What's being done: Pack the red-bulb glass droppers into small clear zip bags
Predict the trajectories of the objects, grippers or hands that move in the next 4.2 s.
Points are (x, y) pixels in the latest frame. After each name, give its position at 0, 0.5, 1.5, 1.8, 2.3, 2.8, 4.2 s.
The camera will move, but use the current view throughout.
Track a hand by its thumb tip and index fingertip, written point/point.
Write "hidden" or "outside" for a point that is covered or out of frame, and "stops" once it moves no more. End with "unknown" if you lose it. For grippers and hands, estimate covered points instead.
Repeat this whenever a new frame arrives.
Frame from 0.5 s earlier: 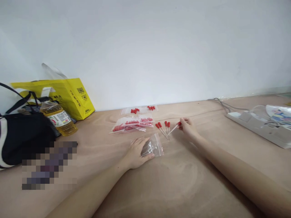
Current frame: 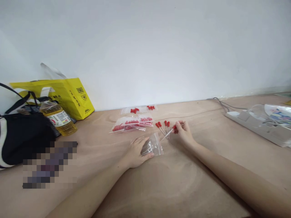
red-bulb glass dropper: (169, 133) (160, 141) (149, 151) stops
red-bulb glass dropper: (169, 129) (169, 129) (169, 129) (169, 129) (169, 129) (172, 130) (153, 150)
left hand: (153, 154)/(150, 138) (152, 154)/(150, 137) (140, 162)/(143, 143) (143, 160)/(147, 142) stops
right hand: (176, 121)/(178, 124) (167, 130)/(169, 132) (156, 147)/(158, 147) (157, 148)/(157, 149) (169, 124)/(170, 125) (172, 120)/(174, 123) (160, 152)/(160, 149)

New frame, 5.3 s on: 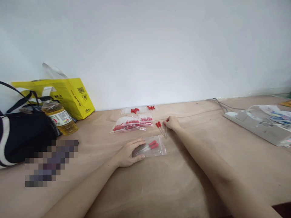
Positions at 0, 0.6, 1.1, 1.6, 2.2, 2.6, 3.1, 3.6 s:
red-bulb glass dropper: (165, 128) (169, 137) (157, 145) (150, 149) hidden hidden hidden hidden
red-bulb glass dropper: (162, 128) (162, 128) (162, 128) (162, 128) (162, 129) (164, 129) (170, 136) (157, 144)
right hand: (165, 122)/(167, 123) (173, 126)/(177, 129) (161, 144)/(164, 143) (158, 146)/(161, 147) (159, 122)/(161, 122) (162, 120)/(163, 123) (175, 124)/(175, 126) (162, 138)/(165, 139)

